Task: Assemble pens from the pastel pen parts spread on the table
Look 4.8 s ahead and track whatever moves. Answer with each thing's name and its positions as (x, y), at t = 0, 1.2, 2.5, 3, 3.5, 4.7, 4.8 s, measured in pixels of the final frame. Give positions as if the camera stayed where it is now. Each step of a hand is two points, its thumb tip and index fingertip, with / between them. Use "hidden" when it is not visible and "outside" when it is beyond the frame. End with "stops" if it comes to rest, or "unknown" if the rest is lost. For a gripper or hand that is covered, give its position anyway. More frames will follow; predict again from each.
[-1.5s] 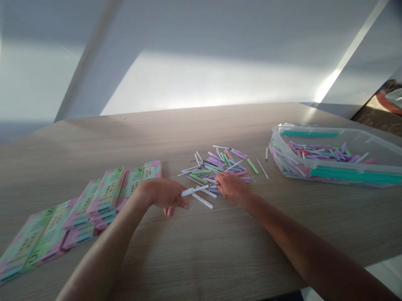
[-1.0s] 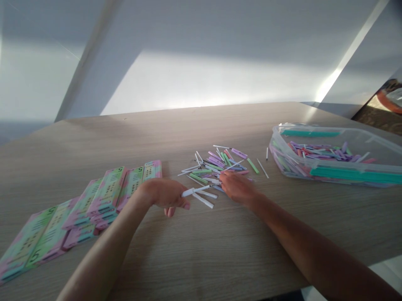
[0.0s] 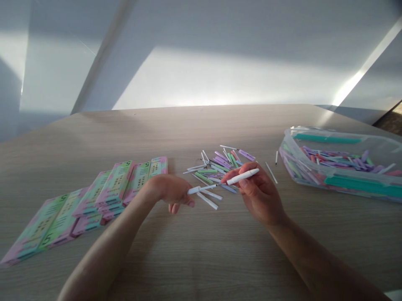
white pen rear barrel: (194, 191) (197, 196) (202, 191) (200, 195) hidden (197, 199) (197, 199)
white tapered pen front barrel: (243, 176) (224, 190) (225, 181) (224, 190) (221, 192) (218, 196) (218, 196)
left hand: (191, 205)/(187, 209) (195, 211)/(191, 212) (198, 210)/(207, 196) (199, 213)/(213, 194) unknown
right hand: (243, 179)/(244, 177) (221, 195)/(222, 190) (224, 184)/(222, 182) (223, 193)/(222, 189) (219, 197)/(218, 192) (216, 204)/(215, 197) (217, 203)/(215, 200)

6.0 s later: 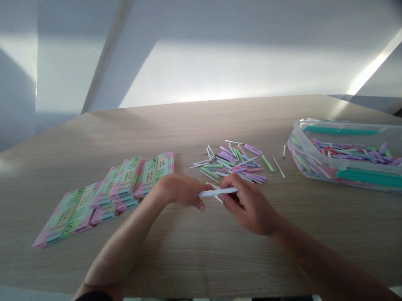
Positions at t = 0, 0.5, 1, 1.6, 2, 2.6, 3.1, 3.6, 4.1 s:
white tapered pen front barrel: (225, 191) (221, 192) (222, 192) (222, 194) (224, 193) (217, 195) (222, 195) (224, 196) (225, 195)
right hand: (222, 198)/(223, 194) (221, 198)/(216, 189) (225, 197)/(222, 196) (221, 196)/(223, 198) (225, 200)/(223, 196) (221, 198)/(219, 197) (223, 200)/(224, 201) (226, 201)/(224, 198) (226, 203)/(219, 191)

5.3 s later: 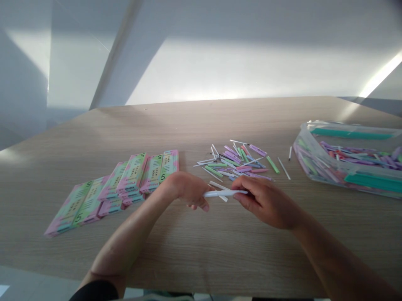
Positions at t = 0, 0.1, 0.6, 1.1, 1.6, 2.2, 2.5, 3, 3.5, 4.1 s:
white tapered pen front barrel: (234, 192) (228, 193) (234, 188) (231, 193) (224, 194) (233, 193) (224, 194) (223, 195) (224, 196) (231, 197)
right hand: (237, 197)/(235, 196) (236, 195)/(237, 197) (237, 193)/(234, 190) (234, 198)/(228, 195) (229, 198)/(226, 198) (234, 200)/(231, 194) (231, 196)/(223, 194) (229, 199)/(226, 199) (228, 201)/(224, 200) (228, 205)/(226, 198)

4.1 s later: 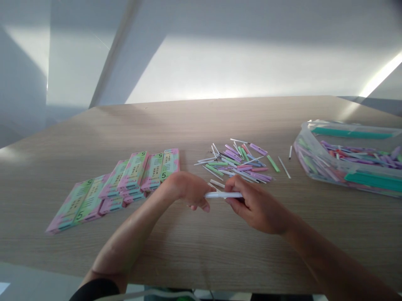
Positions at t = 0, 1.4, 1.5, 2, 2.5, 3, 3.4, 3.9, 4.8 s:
white tapered pen front barrel: (231, 195) (232, 196) (235, 196) (232, 193) (233, 193) (241, 181) (248, 178) (256, 164) (245, 161)
thin white ink refill: hidden hidden hidden hidden hidden (222, 187) (232, 196) (253, 184) (250, 186)
left hand: (206, 214)/(215, 205) (207, 214)/(217, 206) (207, 213)/(218, 207) (206, 212)/(216, 204) (205, 211)/(213, 205) (203, 208)/(210, 204) (196, 200)/(211, 197) (200, 202)/(210, 201) (202, 207)/(210, 201)
right hand: (229, 202)/(227, 196) (227, 206)/(221, 188) (229, 211)/(223, 179) (239, 196)/(240, 198) (243, 200)/(238, 198) (248, 180)/(243, 181) (255, 168)/(248, 173) (258, 154)/(250, 156) (244, 163)/(238, 164)

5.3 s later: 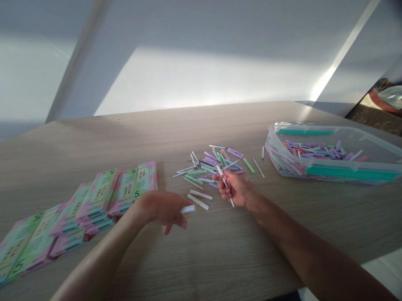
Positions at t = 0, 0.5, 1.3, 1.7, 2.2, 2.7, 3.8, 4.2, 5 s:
white tapered pen front barrel: (220, 171) (215, 175) hidden hidden hidden (211, 173) stops
thin white ink refill: (229, 193) (229, 195) (226, 192) (226, 192) (225, 194) (227, 197) (213, 188) (208, 191) (200, 201)
left hand: (181, 226)/(190, 218) (182, 227)/(186, 225) (180, 227)/(188, 227) (181, 227)/(188, 226) (182, 228)/(189, 224) (181, 229)/(187, 226) (180, 226)/(188, 220) (179, 225)/(186, 223) (178, 227)/(193, 217)
right hand: (223, 172)/(217, 179) (220, 183)/(219, 182) (222, 172)/(216, 176) (221, 172)/(219, 177) (219, 177)/(218, 181) (222, 174)/(217, 177) (219, 181)/(216, 180) (222, 181)/(220, 180) (203, 202)/(204, 201)

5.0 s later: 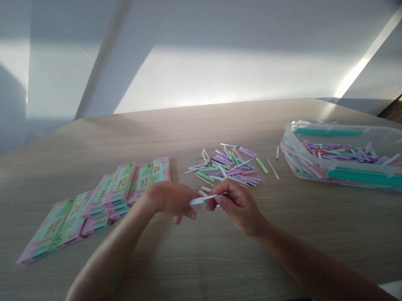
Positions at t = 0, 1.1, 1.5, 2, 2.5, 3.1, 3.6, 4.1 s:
white pen rear barrel: (197, 201) (190, 196) (189, 195) (191, 197) (191, 196) (193, 197) (191, 195) (190, 195)
white tapered pen front barrel: (223, 172) (223, 172) (224, 173) (226, 173) (227, 174) (234, 170) (246, 163) (245, 167)
thin white ink refill: (212, 196) (206, 192) (204, 191) (207, 194) (207, 194) (208, 194) (206, 193) (205, 192)
left hand: (191, 219)/(205, 211) (187, 211)/(201, 202) (186, 209)/(199, 203) (186, 212)/(200, 205) (188, 212)/(198, 206) (191, 212)/(203, 204) (188, 210)/(203, 201) (188, 208)/(202, 201)
right hand: (216, 197)/(217, 196) (227, 167)/(229, 167) (224, 163)/(225, 166) (216, 177)/(217, 177) (231, 170)/(230, 168) (235, 170)/(233, 167) (249, 157)/(247, 163) (245, 159)/(242, 168)

